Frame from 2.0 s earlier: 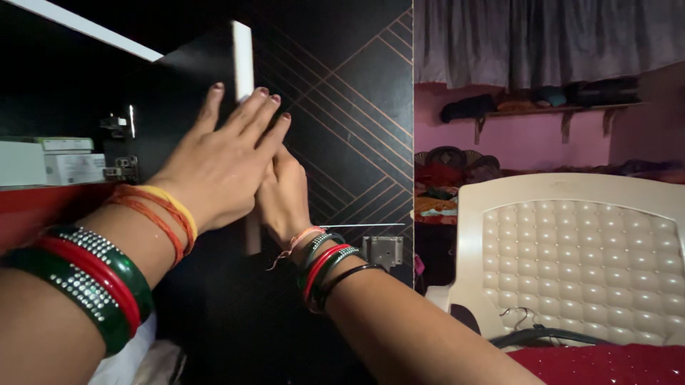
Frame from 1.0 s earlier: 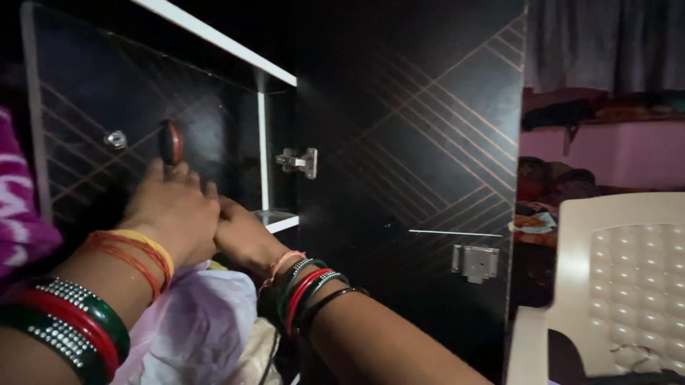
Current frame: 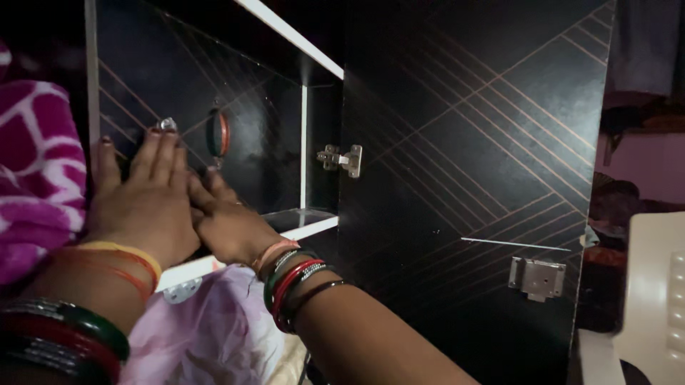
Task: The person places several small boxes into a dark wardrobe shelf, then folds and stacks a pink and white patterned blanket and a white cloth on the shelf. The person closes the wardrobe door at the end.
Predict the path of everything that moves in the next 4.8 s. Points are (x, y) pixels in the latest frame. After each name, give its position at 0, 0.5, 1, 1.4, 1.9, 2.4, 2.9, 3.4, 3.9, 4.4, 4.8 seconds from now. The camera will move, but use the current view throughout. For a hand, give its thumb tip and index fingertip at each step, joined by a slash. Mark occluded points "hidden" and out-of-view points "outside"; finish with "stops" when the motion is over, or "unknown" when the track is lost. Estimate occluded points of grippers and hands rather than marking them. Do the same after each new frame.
left hand: (192, 207)/(183, 145) (172, 192)/(175, 134) (172, 208)/(177, 141) (176, 195)/(168, 126) (183, 188)/(165, 122) (178, 197)/(184, 119) (172, 211)/(177, 121) (136, 234)/(150, 160) (104, 246)/(50, 151) (43, 256)/outside outside
right hand: (190, 213)/(193, 171) (170, 208)/(177, 149) (173, 208)/(180, 156) (176, 204)/(178, 152) (180, 193)/(198, 130) (161, 203)/(181, 141) (156, 191)/(181, 134) (144, 205)/(188, 144) (109, 236)/(181, 168) (89, 241)/(80, 175) outside

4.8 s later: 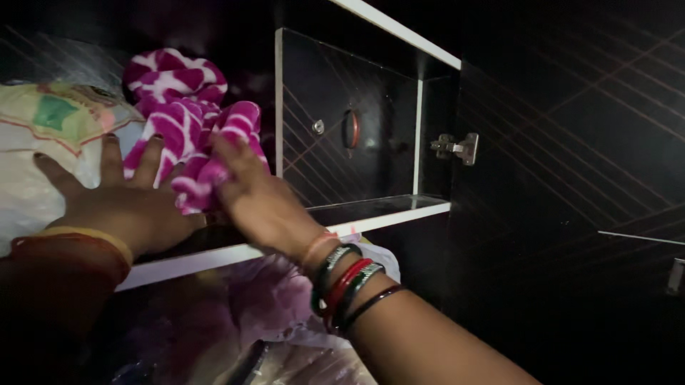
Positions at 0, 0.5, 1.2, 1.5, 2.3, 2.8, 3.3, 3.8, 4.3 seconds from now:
left hand: (202, 220)/(186, 171) (184, 208)/(110, 143) (74, 222)/(32, 132) (68, 212)/(22, 141) outside outside outside outside outside
right hand: (223, 194)/(225, 149) (198, 216)/(201, 149) (167, 216)/(153, 162) (51, 201)/(51, 140) outside outside outside outside outside

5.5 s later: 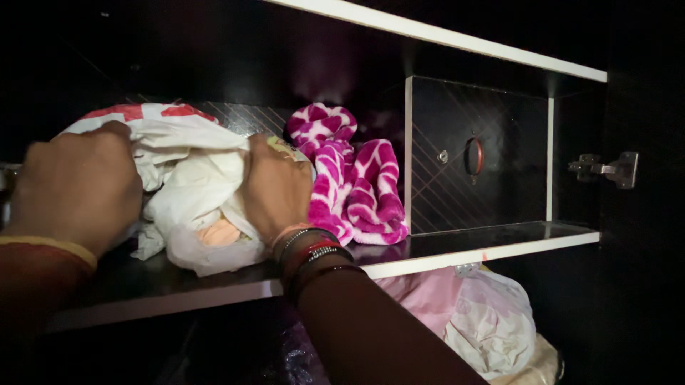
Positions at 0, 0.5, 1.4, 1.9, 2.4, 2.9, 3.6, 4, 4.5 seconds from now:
white plastic bag with red lettering: (144, 174) (145, 176) (121, 185) (125, 192) (151, 186) (123, 188) (140, 182) (151, 182) (181, 168)
left hand: (115, 168)/(106, 156) (108, 162)/(99, 154) (168, 199)/(119, 137) (138, 227)/(125, 163) (120, 233)/(109, 160) (167, 242)/(140, 191) (214, 241)/(153, 150) (233, 246)/(198, 150) (254, 240)/(245, 180)
right hand: (243, 154)/(252, 151) (243, 169)/(274, 117) (211, 179)/(213, 124) (206, 185)/(192, 165) (214, 191)/(180, 163) (192, 204)/(185, 138) (240, 260)/(238, 199) (259, 248)/(247, 173) (264, 231)/(273, 167)

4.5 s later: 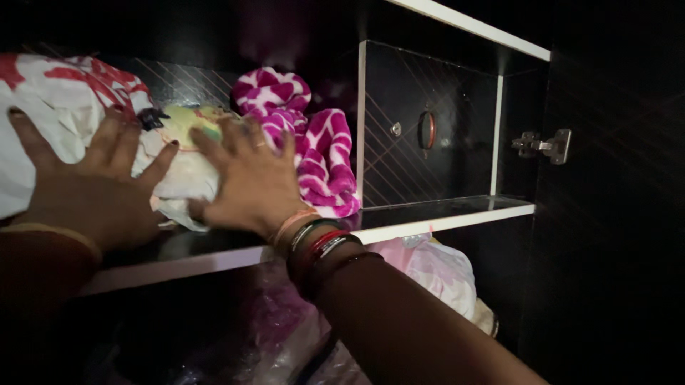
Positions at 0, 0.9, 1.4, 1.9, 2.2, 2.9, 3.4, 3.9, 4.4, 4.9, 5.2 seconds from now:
left hand: (187, 213)/(169, 145) (230, 199)/(219, 154) (248, 194)/(235, 160) (289, 183)/(289, 162) (289, 171)/(285, 138) (297, 161)/(296, 133) (287, 153)/(279, 125) (292, 184)/(271, 149) (294, 222)/(288, 201) (309, 226)/(291, 196) (300, 223)/(285, 188)
right hand: (199, 204)/(209, 132) (242, 193)/(252, 151) (257, 190)/(276, 144) (274, 189)/(293, 190) (298, 167)/(302, 133) (303, 151)/(308, 124) (301, 196)/(292, 178) (289, 207)/(298, 169) (291, 213)/(292, 169) (305, 199)/(311, 170) (305, 204)/(306, 175)

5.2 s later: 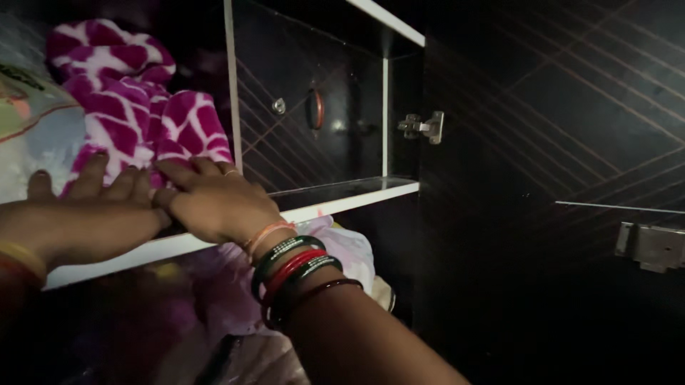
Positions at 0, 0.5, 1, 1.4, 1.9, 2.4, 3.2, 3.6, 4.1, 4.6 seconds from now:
left hand: (164, 225)/(143, 183) (164, 210)/(146, 169) (171, 204)/(152, 170) (161, 197)/(137, 160) (138, 195)/(119, 159) (135, 193)/(108, 170) (142, 239)/(87, 277) (144, 232)/(90, 258) (135, 228)/(85, 272) (118, 234)/(78, 275)
right hand: (159, 201)/(163, 163) (154, 192)/(152, 170) (160, 198)/(154, 179) (171, 211)/(153, 181) (180, 219)/(188, 200) (185, 217)/(195, 227) (191, 230)/(198, 236) (191, 229)/(198, 236) (186, 232)/(195, 238) (186, 233)/(195, 240)

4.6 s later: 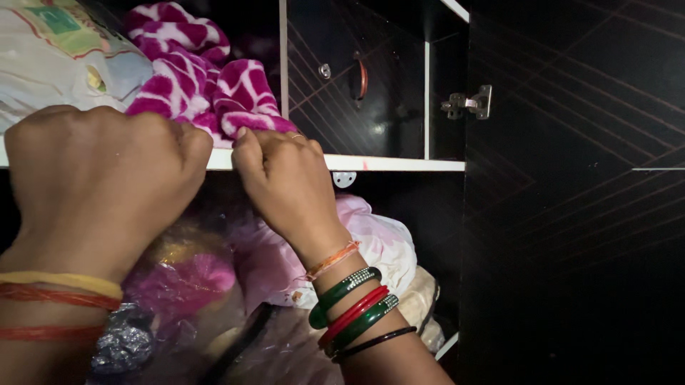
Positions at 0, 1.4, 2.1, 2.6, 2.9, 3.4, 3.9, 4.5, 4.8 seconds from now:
left hand: (180, 125)/(141, 166) (180, 122)/(137, 165) (269, 225)/(249, 155) (298, 314)/(291, 271) (293, 318)/(276, 281) (317, 273)/(315, 248) (344, 320)/(315, 259) (343, 334)/(315, 279) (346, 384)/(323, 308)
right hand: (243, 135)/(248, 157) (242, 135)/(246, 159) (262, 226)/(267, 162) (301, 311)/(304, 263) (304, 307)/(310, 259) (315, 301)/(318, 261) (333, 282)/(344, 234) (339, 325)/(353, 270) (340, 335)/(351, 278)

